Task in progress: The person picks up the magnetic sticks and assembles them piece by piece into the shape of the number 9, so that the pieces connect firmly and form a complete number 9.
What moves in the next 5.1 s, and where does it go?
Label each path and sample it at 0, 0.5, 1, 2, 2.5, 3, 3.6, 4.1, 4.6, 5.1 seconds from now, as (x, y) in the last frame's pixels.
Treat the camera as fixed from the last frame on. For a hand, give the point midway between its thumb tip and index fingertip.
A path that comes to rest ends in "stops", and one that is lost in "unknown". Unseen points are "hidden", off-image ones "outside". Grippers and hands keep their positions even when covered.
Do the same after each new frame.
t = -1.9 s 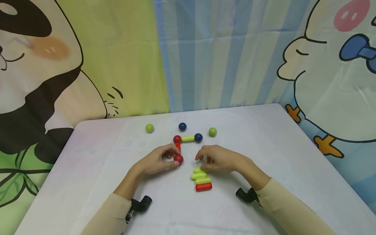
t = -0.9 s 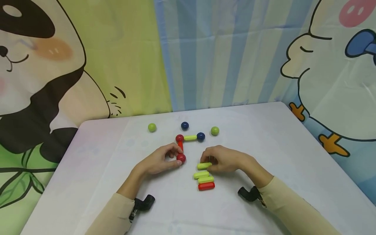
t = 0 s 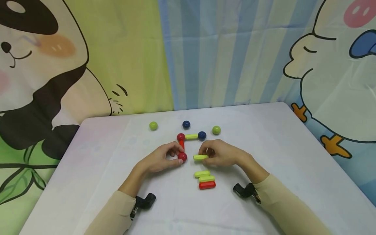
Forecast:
yellow-green magnetic stick: (202, 174) (202, 174) (202, 174) (202, 174) (202, 174) (202, 174) (202, 174) (203, 176) (207, 174) (208, 168)
left hand: (181, 158) (181, 158) (181, 158) (183, 159) (189, 160) stops
right hand: (201, 161) (198, 160) (196, 160) (195, 160) (196, 159) (197, 158) (198, 170) (200, 176) (203, 177) (205, 171)

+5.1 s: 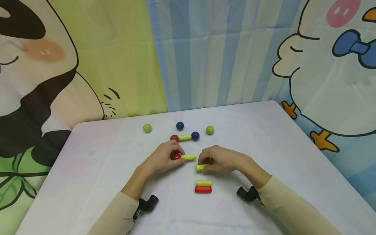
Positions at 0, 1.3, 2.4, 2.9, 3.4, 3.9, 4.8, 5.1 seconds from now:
yellow-green magnetic stick: (203, 167) (203, 147) (198, 145) stops
left hand: (183, 159) (183, 160) (186, 138) (186, 138) (185, 138) (185, 138) (184, 138) (181, 138)
right hand: (199, 170) (201, 148) (197, 145) stops

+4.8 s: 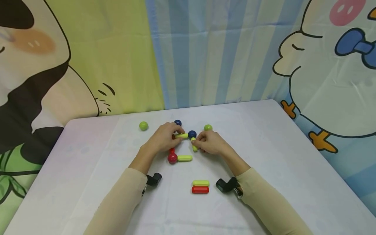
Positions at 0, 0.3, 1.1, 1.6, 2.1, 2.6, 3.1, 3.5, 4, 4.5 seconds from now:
dark blue magnetic ball: (177, 123) (177, 123) (177, 123) (177, 123) (177, 123) (177, 123) (177, 123) (180, 126) (187, 125) (197, 134)
left hand: (181, 137) (178, 137) (177, 155) (173, 157) (172, 157) (173, 156) (172, 157) (172, 156) (172, 156) (179, 159)
right hand: (193, 144) (193, 145) (193, 136) (184, 127) (181, 124) (180, 125) (176, 124) (176, 125) (182, 125) (192, 135)

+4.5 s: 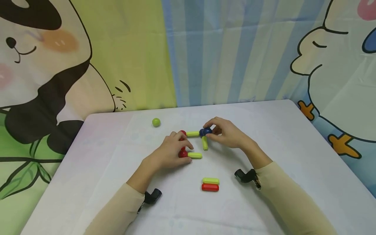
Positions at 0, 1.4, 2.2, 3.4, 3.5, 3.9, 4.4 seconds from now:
dark blue magnetic ball: (208, 132) (208, 152) stops
left hand: (190, 156) (193, 155) (193, 156) (201, 158) stops
right hand: (204, 133) (206, 154) (207, 141) (202, 140) stops

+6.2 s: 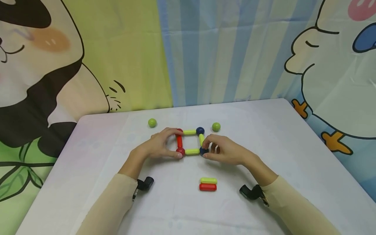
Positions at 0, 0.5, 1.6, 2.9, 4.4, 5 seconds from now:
yellow-green magnetic stick: (209, 181) (209, 181) (209, 180) (208, 163) (206, 158) (206, 158)
right hand: (202, 154) (203, 169) (206, 181) (207, 163) (213, 139) (211, 125)

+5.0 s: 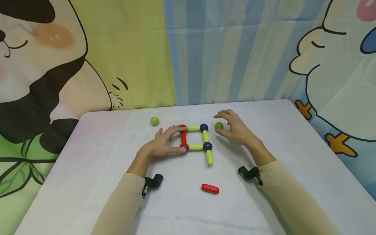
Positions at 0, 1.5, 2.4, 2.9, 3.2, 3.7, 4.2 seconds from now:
green magnetic ball: (219, 126) (220, 129) (226, 140) (228, 148) (229, 151) (226, 158) (221, 164)
left hand: (184, 140) (192, 143) (207, 155) (209, 162) (208, 159) (209, 154) (210, 154)
right hand: (214, 124) (217, 129) (224, 141) (226, 149) (226, 152) (222, 161) (218, 167)

